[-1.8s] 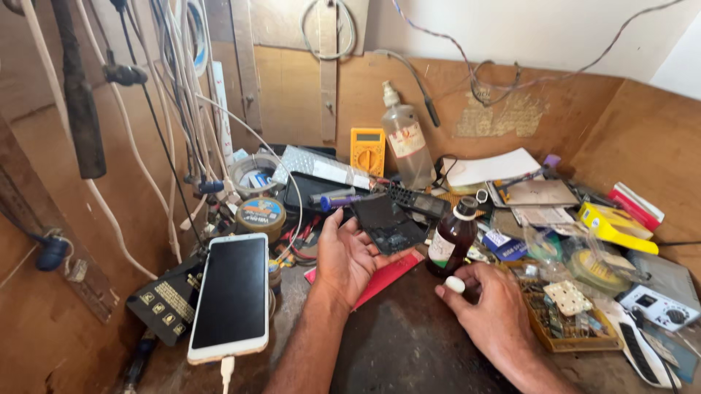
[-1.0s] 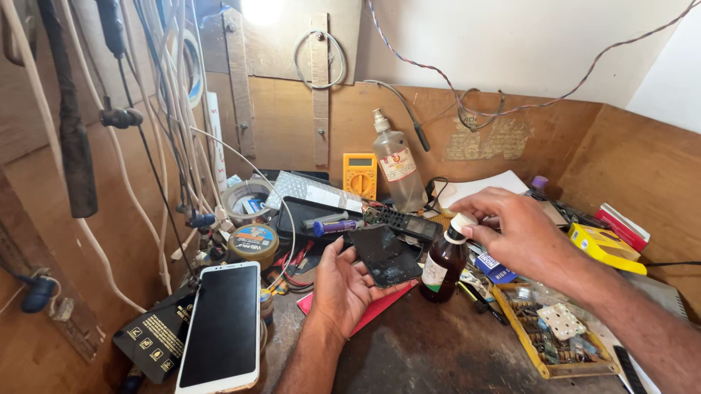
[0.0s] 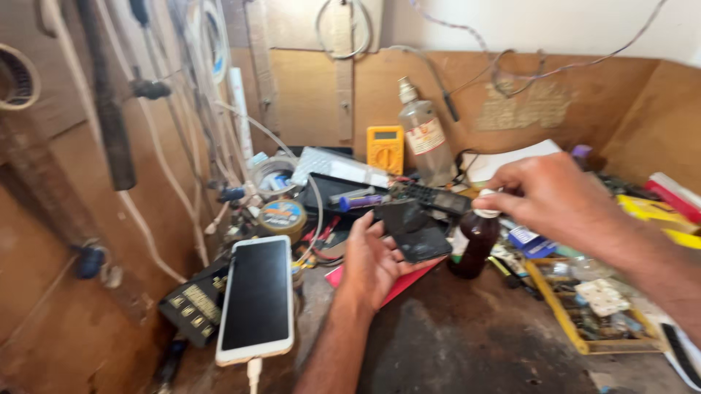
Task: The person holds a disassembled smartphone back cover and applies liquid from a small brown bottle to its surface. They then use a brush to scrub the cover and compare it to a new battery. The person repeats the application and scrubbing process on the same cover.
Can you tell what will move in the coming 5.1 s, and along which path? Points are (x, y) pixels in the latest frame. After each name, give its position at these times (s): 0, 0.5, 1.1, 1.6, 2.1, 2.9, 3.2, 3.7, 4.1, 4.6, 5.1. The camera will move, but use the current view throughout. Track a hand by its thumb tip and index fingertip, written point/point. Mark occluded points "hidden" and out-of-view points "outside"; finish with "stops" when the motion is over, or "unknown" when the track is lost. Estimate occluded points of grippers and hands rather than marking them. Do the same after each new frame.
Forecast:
black smartphone: (412, 231) (418, 231) (426, 230) (423, 230) (420, 231) (419, 232) (420, 233) (422, 239) (423, 241) (421, 241) (413, 255)
left hand: (371, 210)/(408, 210) (376, 214)/(409, 213) (401, 234)/(421, 217) (378, 219)/(413, 214) (376, 221)/(412, 214) (381, 224)/(412, 215) (382, 224)/(415, 214) (389, 228)/(419, 224) (385, 228)/(417, 223) (394, 233)/(416, 232) (390, 233)/(399, 236)
right hand: (475, 206)/(492, 196) (505, 193)/(524, 168) (510, 232)/(524, 214) (512, 239)/(525, 223) (509, 243)/(521, 228) (505, 257)/(515, 245) (505, 260)/(516, 249) (504, 260)/(517, 249) (507, 261)/(519, 249) (505, 260)/(517, 249) (513, 259)/(521, 250)

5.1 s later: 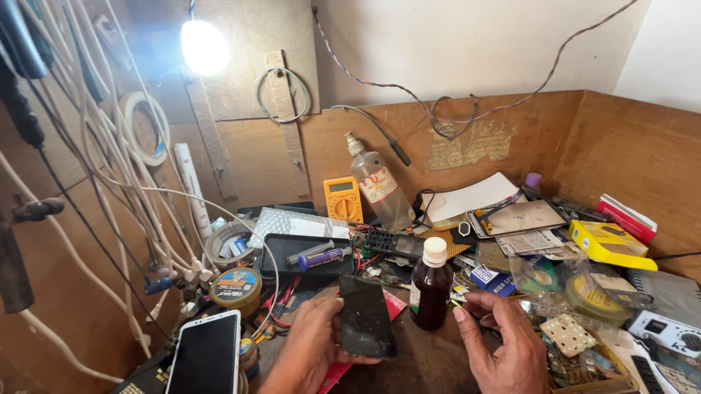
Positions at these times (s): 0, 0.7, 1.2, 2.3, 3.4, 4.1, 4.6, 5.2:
black smartphone: (366, 317) (359, 347) (349, 350) (337, 345) (334, 339) (333, 329) (349, 294) (345, 294)
left hand: (339, 298)/(351, 297) (342, 365)/(340, 319) (331, 370)/(326, 320) (307, 333)/(319, 311) (311, 306)/(309, 319) (303, 304)/(324, 310) (309, 286)/(336, 276) (300, 288)/(328, 276)

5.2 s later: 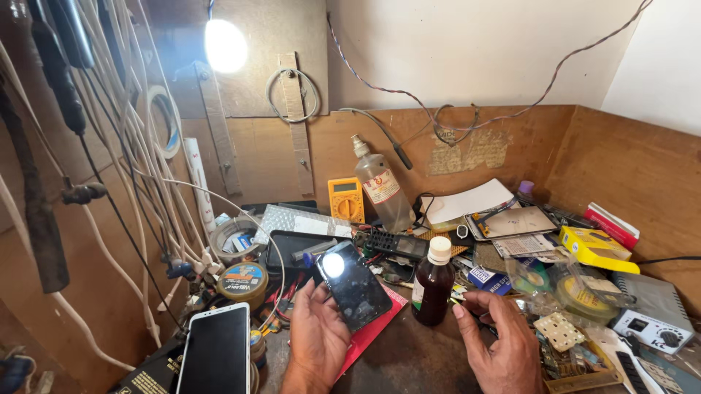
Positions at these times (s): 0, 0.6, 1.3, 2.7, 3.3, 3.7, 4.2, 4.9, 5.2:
black smartphone: (353, 286) (351, 291) (344, 301) (344, 294) (340, 294) (345, 294) stops
small brown bottle: (433, 290) (433, 290) (453, 259) (414, 267) stops
white bottle cap: (439, 248) (439, 248) (477, 222) (419, 229) stops
left hand: (310, 279)/(336, 269) (314, 287)/(335, 278) (311, 293)/(328, 283) (312, 292)/(337, 281) (308, 293)/(334, 280) (313, 290)/(339, 279) stops
right hand: (460, 310)/(470, 300) (437, 294)/(464, 267) (441, 254)/(454, 245) (468, 251)/(481, 238) (461, 306)/(459, 304) (470, 288)/(480, 292) (522, 270)/(537, 295) (505, 284)/(494, 258) (509, 260)/(508, 249)

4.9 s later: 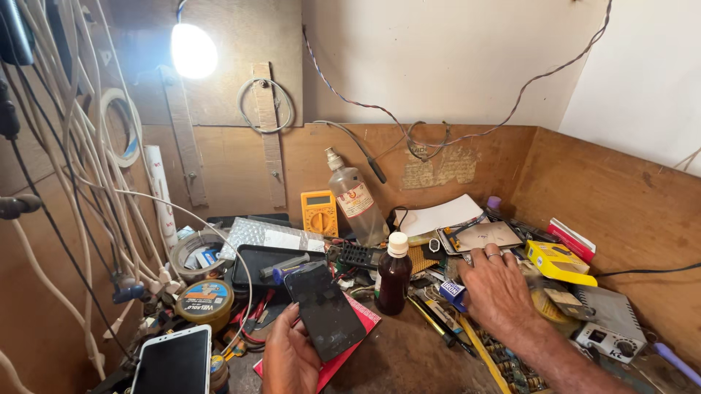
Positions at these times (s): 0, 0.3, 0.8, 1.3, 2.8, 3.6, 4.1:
black and gold Super X screen protector: hidden (489, 252) (478, 252) (499, 214) (446, 321) (363, 384) outside
left hand: (293, 307)/(313, 293) (291, 306)/(314, 294) (292, 304)/(315, 295) (292, 304)/(317, 294) (294, 302)/(316, 293) (291, 302)/(316, 293) (313, 313)/(312, 294)
right hand: (478, 296)/(468, 270) (482, 272)/(481, 261) (489, 253)/(494, 247) (539, 200)/(545, 196) (480, 329)/(483, 296) outside/(343, 354) outside/(404, 351)

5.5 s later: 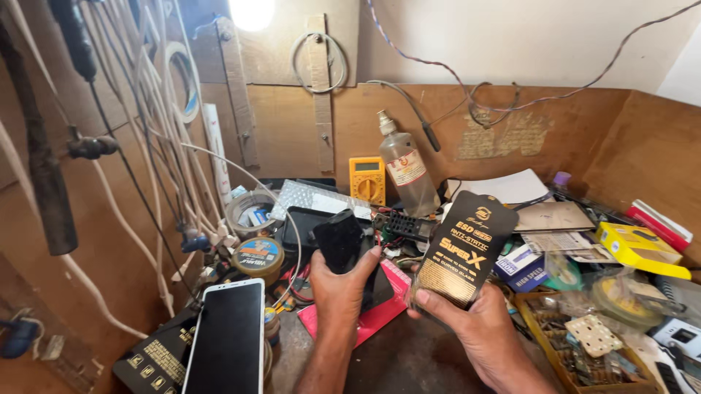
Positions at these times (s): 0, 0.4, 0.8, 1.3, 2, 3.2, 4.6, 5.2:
black smartphone: (350, 258) (353, 260) (356, 261) (357, 262) (359, 264) (361, 267) stops
black and gold Super X screen protector: (463, 252) (444, 251) (441, 252) (440, 254) (433, 258) (458, 253) (448, 254) (434, 255)
left hand: (376, 248)/(347, 240) (379, 253)/(343, 253) (381, 257)/(344, 257) (382, 259)/(345, 257) (384, 260)/(343, 256) (364, 262)/(353, 251) (364, 266)/(357, 248) (366, 267)/(357, 246)
right hand: (422, 294)/(417, 280) (408, 290)/(403, 289) (405, 294)/(404, 291) (403, 296)/(404, 294) (403, 296)/(403, 292) (413, 291)/(412, 292) (410, 295)/(410, 295) (406, 291)/(407, 291)

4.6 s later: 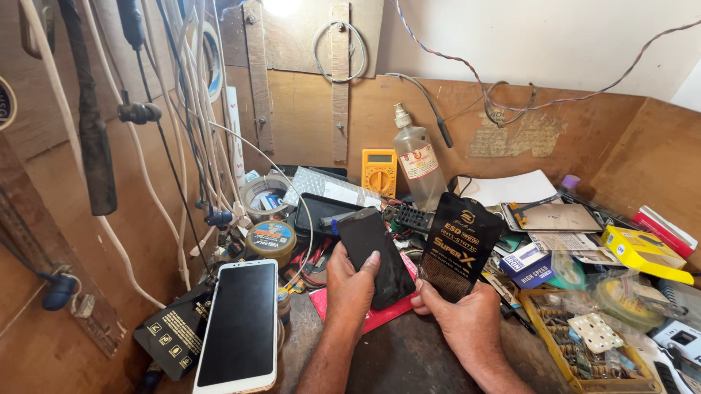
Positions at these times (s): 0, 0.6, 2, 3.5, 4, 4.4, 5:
black and gold Super X screen protector: (460, 247) (446, 247) (443, 216) (458, 234) (454, 237) (439, 240) (429, 238)
right hand: (421, 284)/(420, 284) (417, 280)/(418, 281) (408, 261)/(413, 256) (417, 275)/(419, 272) (417, 277)/(419, 279) (415, 280)/(420, 279) (412, 274)/(412, 273)

